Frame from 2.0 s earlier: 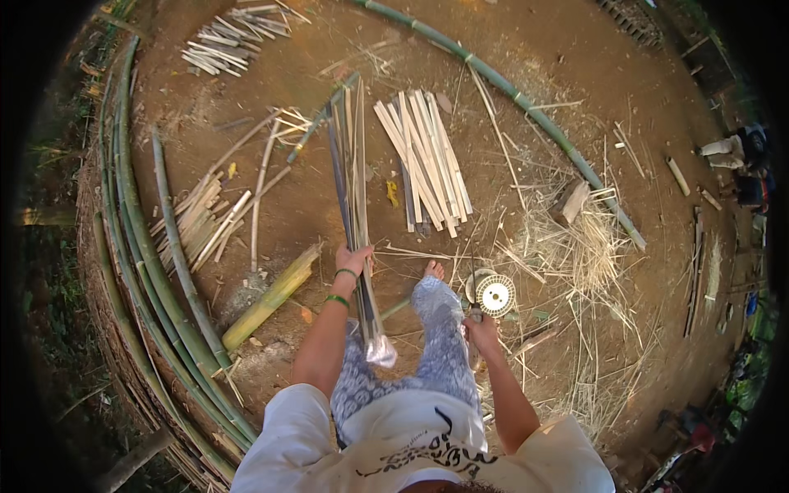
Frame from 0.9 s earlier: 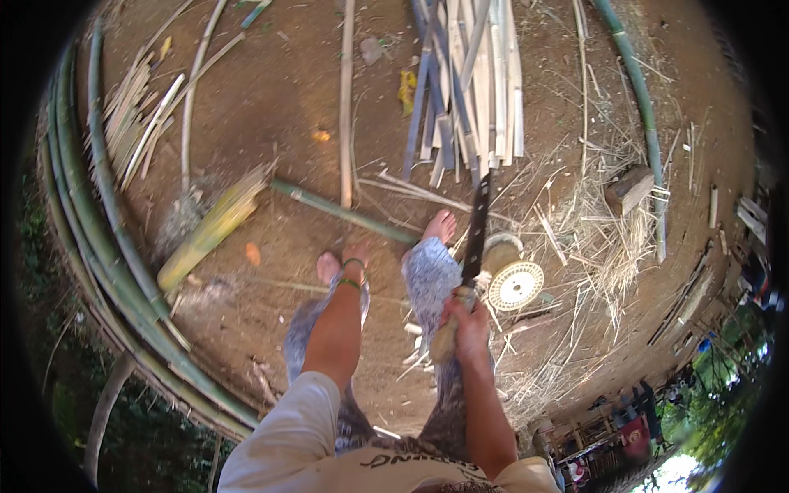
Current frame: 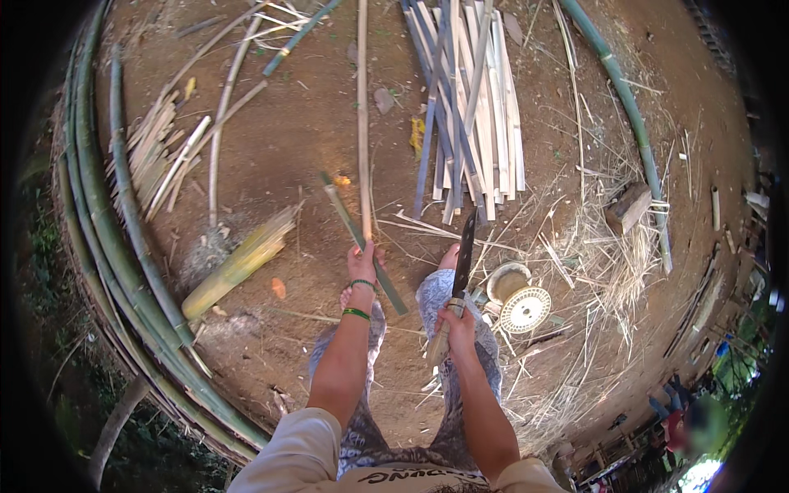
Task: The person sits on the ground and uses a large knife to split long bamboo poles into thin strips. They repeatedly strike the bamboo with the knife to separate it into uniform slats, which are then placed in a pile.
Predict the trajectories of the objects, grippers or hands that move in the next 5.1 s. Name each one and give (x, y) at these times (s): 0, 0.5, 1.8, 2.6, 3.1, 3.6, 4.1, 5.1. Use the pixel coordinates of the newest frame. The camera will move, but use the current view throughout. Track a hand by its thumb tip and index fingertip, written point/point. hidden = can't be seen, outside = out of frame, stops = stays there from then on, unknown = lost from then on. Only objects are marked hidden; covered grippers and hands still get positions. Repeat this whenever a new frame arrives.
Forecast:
large knife with wooden handle: (459, 281) (469, 321) (436, 208) (265, 19) (324, 38) stops
wide green bamboo slat with pale inner side: (364, 244) (342, 282) (134, 161) (181, 18) outside outside outside outside
long pale bamboo strip: (364, 117) (364, 117) (364, 117) (364, 117) (364, 117) (364, 117) (428, 73) (471, 77)
dark gray bamboo strip: (428, 129) (428, 129) (428, 129) (428, 129) (428, 129) (412, 12) (466, 56) (444, 60)
left hand: (370, 243)/(366, 245) (338, 263)/(364, 270) (180, 241)/(174, 243) (182, 90)/(180, 100) (231, 10)/(226, 21) outside/(251, 0) outside/(246, 5) outside/(259, 3)
right hand: (441, 311)/(445, 308) (447, 349)/(452, 346) (425, 199)/(434, 216) (244, 66)/(268, 80) (297, 69)/(316, 65) (360, 85)/(383, 75) (474, 119)/(483, 110) (474, 170)/(483, 181)

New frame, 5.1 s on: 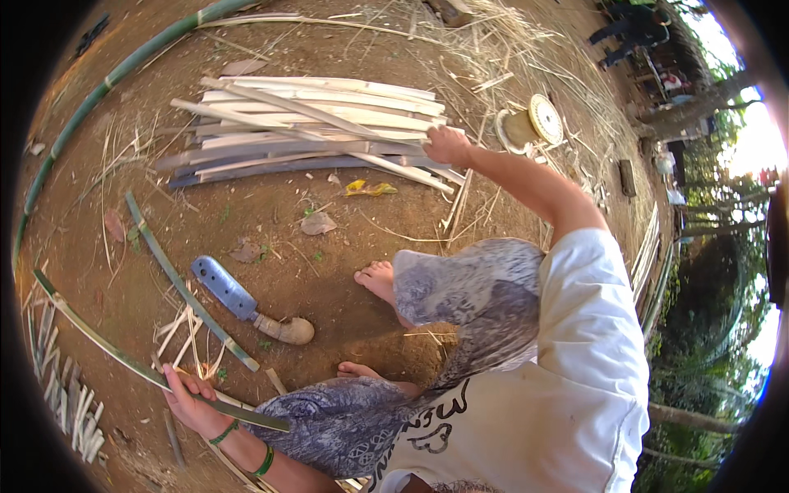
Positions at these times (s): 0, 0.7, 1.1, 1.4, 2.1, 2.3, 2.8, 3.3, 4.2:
large knife with wooden handle: (240, 301) (240, 301) (240, 301) (240, 301) (234, 301) (235, 297) (260, 260) (126, 173) (146, 181)
wide green bamboo slat with pale inner side: (142, 370) (149, 333) (224, 264) (275, 195) (285, 254) stops
narrow green bamboo slat: (182, 286) (182, 286) (182, 286) (182, 286) (178, 277) (175, 285) (208, 318) (248, 301) (258, 332)
dark gray bamboo strip: (302, 149) (274, 173) (274, 173) (274, 173) (274, 173) (274, 173) (274, 173) hidden hidden
left hand: (159, 367)/(181, 384) (166, 326)/(182, 345) (235, 275)/(242, 287) (265, 253)/(279, 253) (233, 319)/(240, 318) (207, 327)/(222, 311) (277, 332)/(278, 319) (329, 325)/(322, 329) (329, 281)/(313, 297)
right hand: (423, 149)/(431, 143) (548, 238)/(558, 239) (420, 173)/(421, 169) (259, 239)/(263, 241) (284, 335)/(272, 307) (281, 341)/(267, 308) (262, 270)/(274, 262) (144, 220)/(160, 203) (246, 255)/(248, 222)

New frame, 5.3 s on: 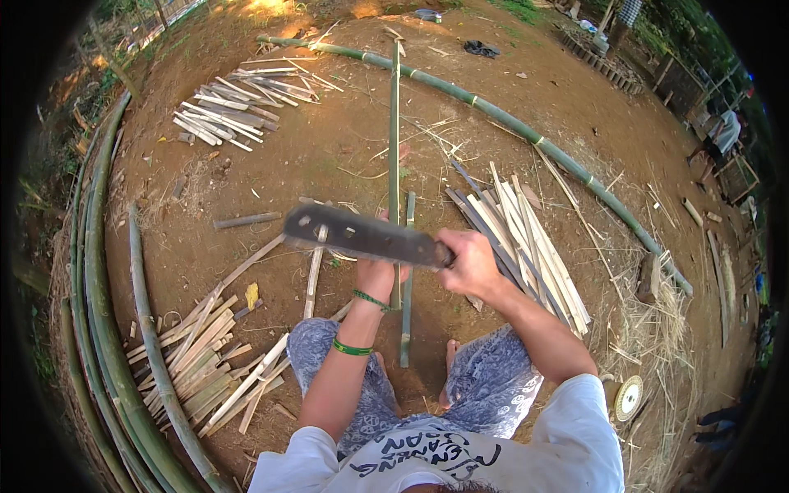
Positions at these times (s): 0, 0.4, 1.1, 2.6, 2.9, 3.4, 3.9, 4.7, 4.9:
large knife with wooden handle: (380, 240) (379, 251) (368, 302) (432, 163) (448, 161) (524, 102) (374, 315) (379, 306) (402, 213)
wide green bamboo slat with pale inner side: (394, 173) (387, 193) (382, 201) (414, 241) (417, 238) (426, 249) (394, 199) (396, 208) (406, 231)
left hand: (384, 222)/(394, 209) (372, 254)/(394, 259) (372, 289)/(376, 262) (378, 348)/(381, 324) (376, 353)/(378, 329) (369, 377)/(380, 348) (364, 264)/(388, 244) (371, 295)/(390, 332) (371, 310)/(406, 318)
right hand: (441, 260)/(444, 249) (446, 269)/(442, 256) (437, 299)/(435, 287) (478, 232)/(477, 221) (487, 219)/(488, 207) (518, 145)/(530, 152) (427, 301)/(436, 294) (435, 278)/(448, 271) (463, 236)/(468, 230)

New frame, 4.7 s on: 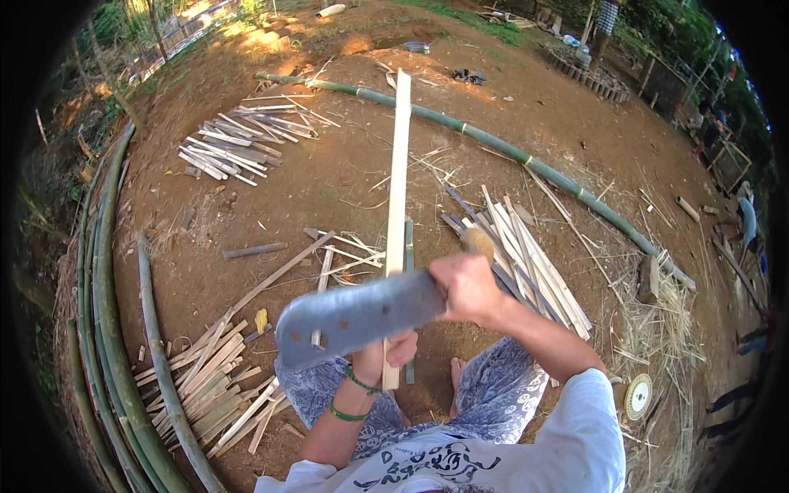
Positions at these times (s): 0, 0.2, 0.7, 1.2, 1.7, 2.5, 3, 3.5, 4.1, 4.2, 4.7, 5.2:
large knife with wooden handle: (385, 308) (401, 227) (393, 275) (426, 174) (434, 155) (387, 321) (417, 207) (407, 222) (417, 208) (409, 267) (458, 139) (382, 304)
wide green bamboo slat with pale inner side: (396, 228) (407, 248) (398, 249) (407, 269) (377, 250) (385, 242) (407, 275) (401, 279) (403, 285) (398, 290) (400, 283) (352, 233)
left hand: (377, 299)/(396, 332) (377, 312)/(409, 318) (372, 340)/(398, 322) (370, 359)/(393, 338) (358, 351)/(387, 343) (367, 312)/(397, 355) (374, 354)/(401, 397) (370, 364)/(407, 380) (373, 376)/(407, 380) (369, 375)/(403, 378) (366, 387)/(396, 384) (352, 311)/(374, 289)
right hand: (433, 284)/(445, 276) (456, 246)/(460, 241) (446, 255)/(446, 247) (471, 207)/(469, 196) (469, 197)/(468, 186) (437, 304)/(443, 289) (467, 237)/(468, 223) (458, 234)/(460, 223) (471, 226)/(471, 215) (462, 250)/(458, 239) (493, 173)/(497, 166) (432, 295)/(438, 288)

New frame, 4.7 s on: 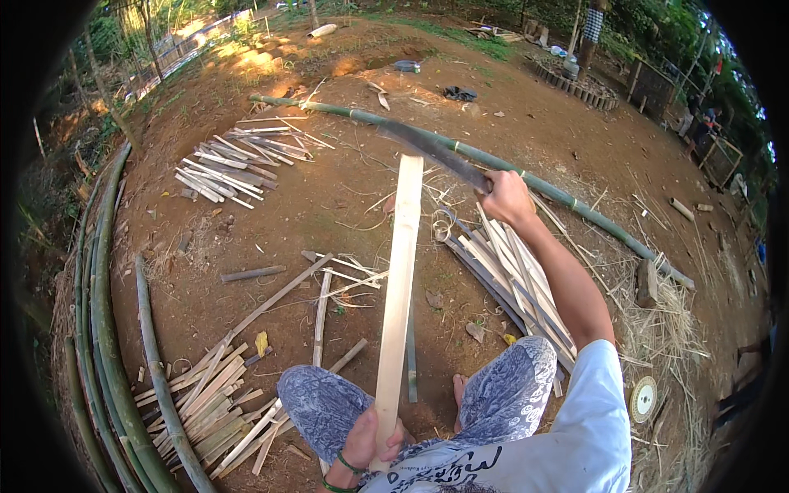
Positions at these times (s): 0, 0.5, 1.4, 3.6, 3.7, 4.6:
large knife with wooden handle: (446, 160) (380, 327) (379, 276) (390, 267) (399, 239) (414, 174)
wide green bamboo slat with pale inner side: (397, 306) (347, 259) (378, 266) (380, 302) (383, 304) (390, 327)
left hand: (368, 409)/(398, 405) (351, 335)/(372, 313) (385, 357)/(402, 351) (376, 381)/(397, 387) (377, 385)/(398, 391) (376, 413)/(393, 421)
right hand: (483, 191)/(486, 185) (429, 316)/(434, 309) (429, 286)/(441, 273) (442, 280)/(444, 266) (449, 254)/(452, 243) (458, 203)/(463, 200)

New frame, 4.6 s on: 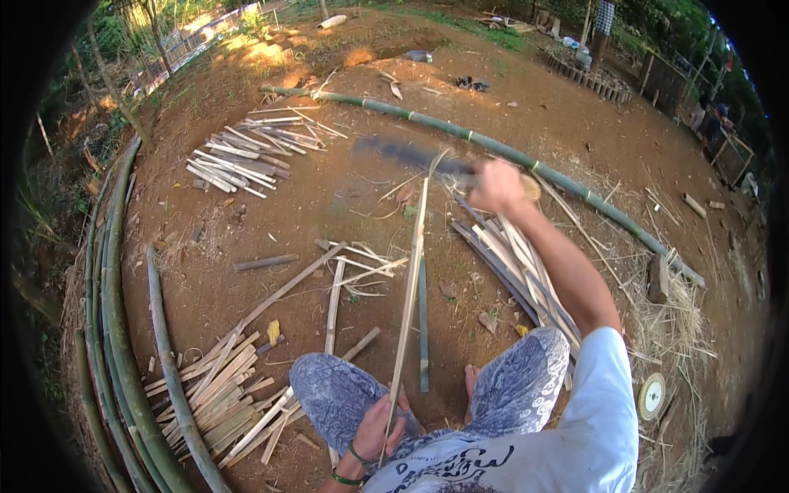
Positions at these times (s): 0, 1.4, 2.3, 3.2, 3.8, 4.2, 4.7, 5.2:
large knife with wooden handle: (434, 161) (362, 205) (432, 207) (489, 145) (405, 315) (406, 290) (411, 282) (458, 158)
wide green bamboo slat with pale inner side: (407, 314) (373, 266) (432, 260) (441, 268) (413, 264) (418, 269) (418, 286) (417, 304)
left hand: (389, 401)/(407, 410) (323, 268)/(315, 242) (429, 344)/(416, 343) (422, 387)/(419, 383) (424, 335)/(434, 338) (433, 348)/(437, 351) (433, 369)/(435, 370) (420, 394)/(421, 396)
right hand: (478, 191)/(483, 189) (411, 266)/(421, 255) (466, 238)/(479, 230) (495, 191)/(496, 194) (447, 303)/(458, 296) (459, 288)/(464, 278) (464, 265)/(467, 254) (498, 201)/(497, 195)

